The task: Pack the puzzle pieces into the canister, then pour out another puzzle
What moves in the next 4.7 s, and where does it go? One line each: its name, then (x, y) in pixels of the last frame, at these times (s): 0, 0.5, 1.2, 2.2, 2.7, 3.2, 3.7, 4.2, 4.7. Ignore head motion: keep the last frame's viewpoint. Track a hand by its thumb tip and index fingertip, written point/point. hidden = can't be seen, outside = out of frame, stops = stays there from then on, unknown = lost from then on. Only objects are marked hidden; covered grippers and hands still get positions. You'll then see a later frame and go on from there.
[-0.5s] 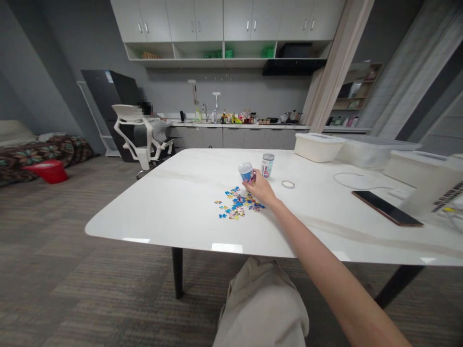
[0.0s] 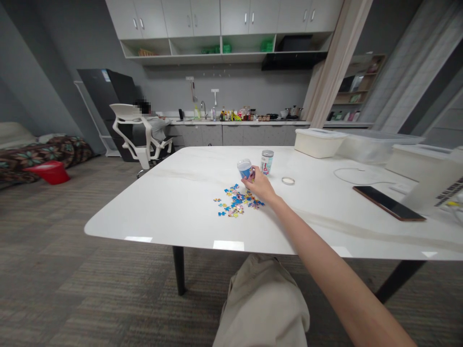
multicolored puzzle piece: (216, 200) (216, 200) (216, 200) (216, 200) (216, 200) (216, 200) (216, 200) (219, 197) (218, 191)

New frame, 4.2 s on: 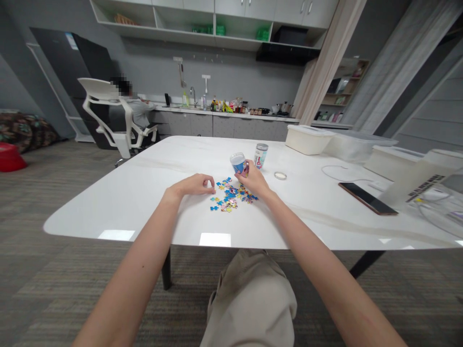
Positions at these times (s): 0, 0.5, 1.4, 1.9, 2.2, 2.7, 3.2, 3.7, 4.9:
blue puzzle canister: (239, 164) (235, 168) (234, 166) (242, 163) (241, 163) (241, 163) (240, 164) (236, 163) (230, 173)
blue puzzle piece: (214, 208) (214, 208) (214, 208) (214, 208) (214, 208) (218, 195) (218, 194) (217, 194) (220, 172)
left hand: (215, 194)/(213, 188) (218, 187)/(214, 182) (217, 168)/(218, 169) (217, 202)/(211, 194) (216, 204)/(215, 194) (219, 194)/(213, 191) (219, 194)/(216, 194) (212, 196)/(212, 194) (222, 175)/(221, 176)
right hand: (236, 175)/(241, 162) (234, 178)/(235, 163) (233, 177)/(236, 162) (236, 170)/(245, 160) (236, 170)/(244, 160) (236, 171)/(244, 160) (236, 172)/(243, 161) (233, 174)/(239, 162) (233, 181)/(229, 167)

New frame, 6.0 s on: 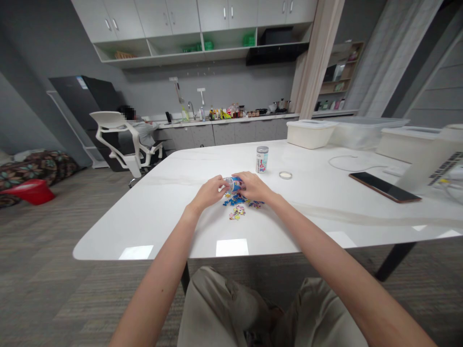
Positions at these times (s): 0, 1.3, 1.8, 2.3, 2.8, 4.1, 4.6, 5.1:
blue puzzle canister: (234, 184) (252, 165) (244, 171) (240, 166) (245, 174) (243, 176) (250, 171) (250, 172)
left hand: (227, 188)/(228, 191) (227, 196)/(222, 200) (226, 205)/(225, 202) (226, 201)/(224, 202) (222, 200)/(223, 202) (229, 172)/(228, 172) (236, 202)/(230, 203) (243, 210)/(240, 208)
right hand: (237, 191)/(231, 178) (244, 169)/(253, 162) (239, 177)/(245, 168) (237, 179)/(243, 165) (241, 180)/(246, 171) (242, 186)/(243, 171) (246, 177)/(251, 170) (248, 178)/(253, 170)

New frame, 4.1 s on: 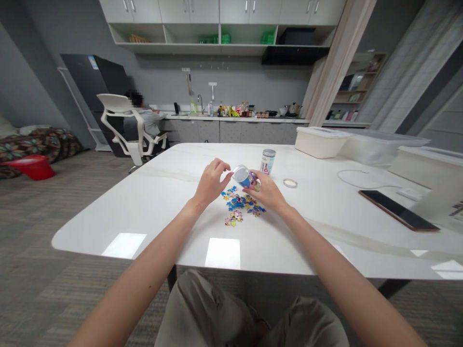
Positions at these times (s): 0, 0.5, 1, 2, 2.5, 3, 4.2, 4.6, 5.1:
blue puzzle canister: (245, 178) (253, 174) stops
left hand: (231, 172)/(230, 172) (235, 205)/(228, 205) (241, 215)/(238, 212) (238, 196)/(239, 192) (239, 193)/(236, 190) (238, 194)/(234, 188) (239, 198)/(236, 191) stops
right hand: (243, 189)/(247, 173) (248, 179)/(255, 172) (250, 181)/(257, 173) stops

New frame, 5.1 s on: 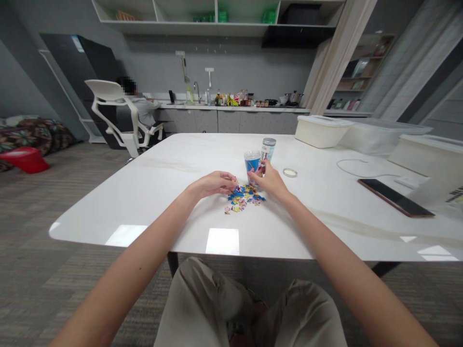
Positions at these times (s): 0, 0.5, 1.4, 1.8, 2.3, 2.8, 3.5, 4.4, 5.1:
blue puzzle canister: (253, 166) (252, 165) (245, 170) (245, 172) (255, 164) (259, 168) stops
left hand: (238, 188)/(236, 183) (238, 186)/(236, 181) (236, 172)/(240, 173) (235, 171)/(237, 166) (228, 187)/(218, 190) (232, 206)/(219, 200) (223, 188)/(221, 184) (226, 185)/(228, 178) (226, 181)/(226, 180)
right hand: (249, 173)/(256, 165) (248, 174)/(255, 165) (247, 181)/(246, 165) (247, 183)/(244, 166) (250, 172)/(259, 161) (253, 172)/(258, 168) (238, 194)/(233, 192) (245, 187)/(237, 188) (244, 188)/(240, 186)

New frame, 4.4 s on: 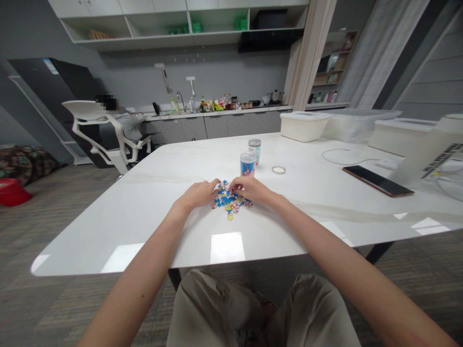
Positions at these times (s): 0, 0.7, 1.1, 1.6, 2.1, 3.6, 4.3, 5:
blue puzzle piece: hidden hidden hidden hidden (236, 188) (250, 151) hidden hidden
left hand: (219, 191)/(219, 184) (217, 188)/(218, 186) (219, 188)/(218, 188) (216, 182)/(218, 185) (225, 194)/(224, 195) (228, 196)/(227, 195) (228, 199)/(224, 197) (226, 196)/(226, 201)
right hand: (237, 191)/(229, 193) (237, 192)/(232, 190) (238, 192)/(232, 192) (239, 190)/(233, 190) (239, 188)/(234, 190) (255, 150)/(253, 149) (244, 168)/(253, 152) (246, 171)/(252, 157)

